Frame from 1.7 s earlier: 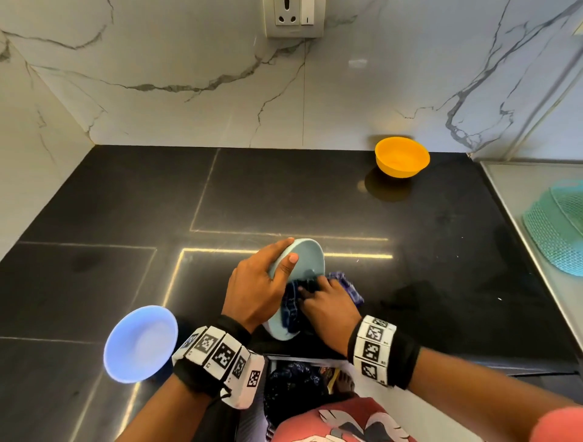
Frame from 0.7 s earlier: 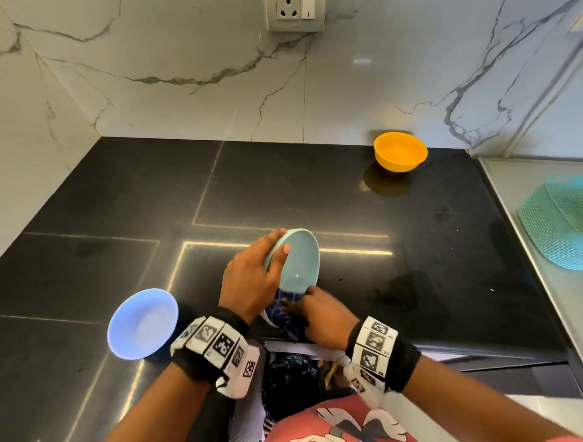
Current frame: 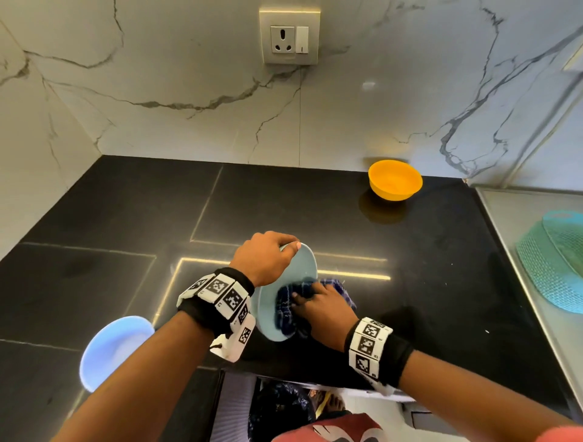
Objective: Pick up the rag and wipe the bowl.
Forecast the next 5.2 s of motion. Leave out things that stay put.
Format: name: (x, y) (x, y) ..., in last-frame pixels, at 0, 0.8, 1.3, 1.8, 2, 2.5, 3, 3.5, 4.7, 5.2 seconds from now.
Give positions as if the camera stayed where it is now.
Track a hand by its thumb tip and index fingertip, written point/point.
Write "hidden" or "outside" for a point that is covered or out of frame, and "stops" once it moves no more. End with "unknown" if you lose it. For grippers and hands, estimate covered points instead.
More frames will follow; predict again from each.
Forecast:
pale teal bowl: (284, 287) (299, 266) (309, 266) (308, 281) (312, 280) (315, 278) (315, 289) (318, 290) (327, 297) (330, 298)
blue checked rag: (301, 301) (304, 297) (296, 310) (326, 286) (317, 321) (322, 298) (297, 281) (304, 287) (319, 283) (345, 342)
left hand: (297, 242)/(299, 244) (291, 271)/(270, 238) (301, 237)/(295, 231) (316, 231)/(307, 245) (317, 233)/(307, 247) (317, 227)/(308, 252) (289, 247)/(299, 249) (288, 248)/(300, 249) (293, 263)/(301, 263) (303, 282)/(299, 269)
right hand: (310, 333)/(297, 323) (314, 309)/(301, 301) (319, 317)/(289, 311) (328, 311)/(318, 300) (341, 322)/(322, 321) (334, 314)/(324, 303) (314, 306)/(286, 292) (315, 330)/(296, 308) (315, 321)/(303, 297) (346, 345)/(328, 337)

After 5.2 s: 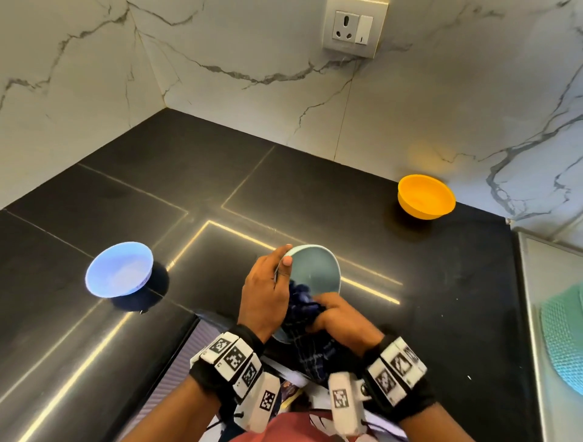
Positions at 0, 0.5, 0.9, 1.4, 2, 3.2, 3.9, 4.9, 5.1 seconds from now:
pale teal bowl: (307, 281) (295, 281) (281, 285) (246, 291) (237, 321) (247, 294) (226, 310) (232, 290) (216, 288)
blue checked rag: (307, 326) (320, 300) (304, 309) (241, 352) (228, 273) (279, 248) (228, 268) (246, 258) (220, 260)
left hand: (284, 256)/(288, 246) (283, 282)/(293, 256) (249, 285)/(235, 276) (223, 270)/(240, 277) (237, 260)/(247, 261) (234, 275)/(229, 295) (211, 278)/(216, 290) (215, 324)/(234, 293) (231, 312)/(244, 270)
right hand: (307, 329)/(294, 316) (331, 309)/(321, 305) (317, 324)/(309, 315) (245, 368)/(234, 343) (241, 304)/(225, 261) (266, 260)/(271, 235) (224, 291)/(227, 247) (239, 279)/(252, 238) (210, 284)/(220, 242)

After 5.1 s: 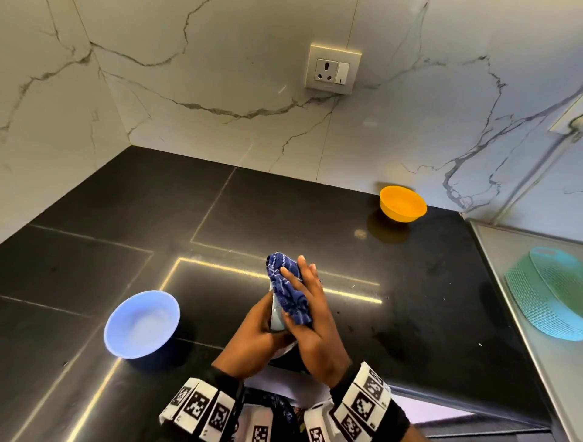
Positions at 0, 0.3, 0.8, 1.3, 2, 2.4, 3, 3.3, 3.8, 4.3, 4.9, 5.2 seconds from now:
pale teal bowl: (279, 315) (270, 295) (263, 250) (248, 297) (240, 325) (249, 304) (242, 306) (245, 287) (247, 305) (244, 319) (251, 321) (243, 320)
blue checked rag: (287, 286) (321, 276) (239, 287) (252, 249) (232, 284) (282, 263) (279, 275) (259, 329) (246, 273) (249, 286) (278, 306) (262, 299)
left hand: (303, 334)/(299, 292) (250, 329)/(254, 307) (257, 318)/(255, 297) (244, 315)/(248, 302) (241, 317)/(245, 308) (227, 319)/(236, 308) (212, 304)/(228, 299) (216, 281)/(251, 294) (223, 287)/(237, 290) (217, 301)/(235, 302) (222, 307)/(241, 308) (220, 304)/(240, 305)
right hand: (282, 311)/(285, 269) (312, 282)/(318, 258) (243, 320)/(226, 274) (248, 268)/(243, 241) (237, 309)/(217, 275) (277, 267)/(269, 268) (273, 287)/(266, 280) (257, 357)/(249, 309) (247, 285)/(243, 261) (262, 310)/(241, 283) (302, 318)/(271, 293) (281, 320)/(250, 288)

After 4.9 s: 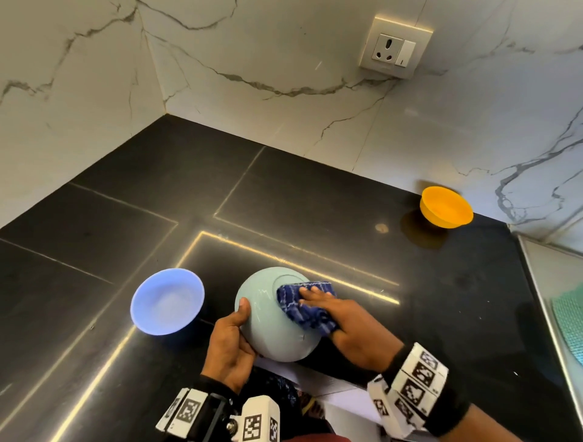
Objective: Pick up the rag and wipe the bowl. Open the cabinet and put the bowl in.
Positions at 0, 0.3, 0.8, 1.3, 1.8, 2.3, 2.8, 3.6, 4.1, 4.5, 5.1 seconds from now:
pale teal bowl: (276, 315) (268, 313) (268, 314) (276, 317) (288, 306) (308, 299) (317, 309) (293, 287) (293, 286) (293, 286) hidden
blue checked rag: (305, 304) (291, 294) (298, 317) (286, 287) (351, 320) (364, 326) (382, 316) (380, 319) (382, 311) (382, 311) hidden
left hand: (248, 297)/(266, 300) (247, 293)/(266, 297) (248, 294)/(265, 297) (255, 293)/(268, 294) (266, 286)/(282, 287) (324, 276)/(332, 280) (264, 301)/(269, 301) (256, 301)/(263, 294) (259, 300)/(253, 288) (284, 295)/(279, 265) (257, 86)/(258, 42)
right hand: (330, 321)/(300, 290) (308, 320)/(279, 281) (323, 339)/(292, 301) (305, 300)/(277, 269) (343, 320)/(338, 298) (333, 336)/(351, 295) (364, 320)/(361, 301) (381, 300)/(394, 286) (376, 313)/(388, 291) (380, 291)/(389, 287) (344, 71)/(362, 68)

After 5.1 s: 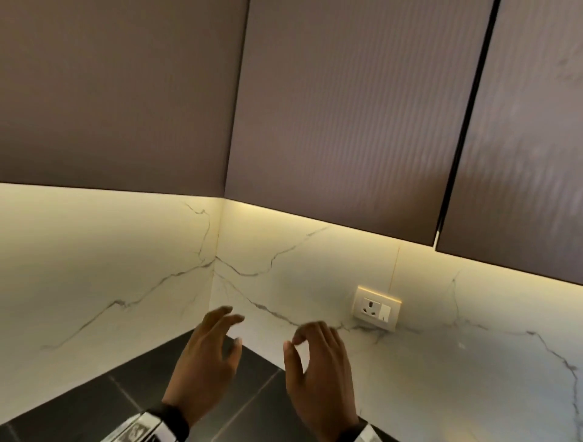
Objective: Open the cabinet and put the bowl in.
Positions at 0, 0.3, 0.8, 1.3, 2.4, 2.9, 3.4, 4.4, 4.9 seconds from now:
brown ribbed cabinet door: (353, 114) (353, 114) (346, 93) (342, 87) (306, 30) outside outside outside outside
left hand: (241, 342)/(247, 318) (246, 250)/(243, 213) (257, 213)/(254, 164) (256, 212)/(256, 167) (132, 219)/(85, 122) unknown
right hand: (286, 348)/(292, 351) (267, 247)/(270, 234) (270, 216)/(272, 170) (272, 206)/(267, 165) (252, 230)/(243, 168) unknown

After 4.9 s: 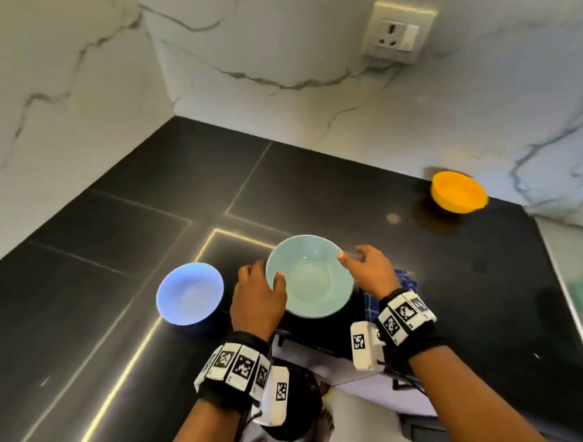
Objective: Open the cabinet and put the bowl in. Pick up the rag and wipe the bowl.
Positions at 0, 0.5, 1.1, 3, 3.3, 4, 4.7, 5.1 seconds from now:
pale teal bowl: (310, 275) (301, 243) outside outside outside hidden hidden hidden
blue checked rag: (394, 290) (394, 290) (394, 290) (394, 290) (394, 290) (394, 290) (397, 290) (384, 280)
left hand: (279, 271)/(268, 267) (272, 220)/(270, 247) unknown
right hand: (335, 253)/(350, 252) (323, 206)/(330, 238) unknown

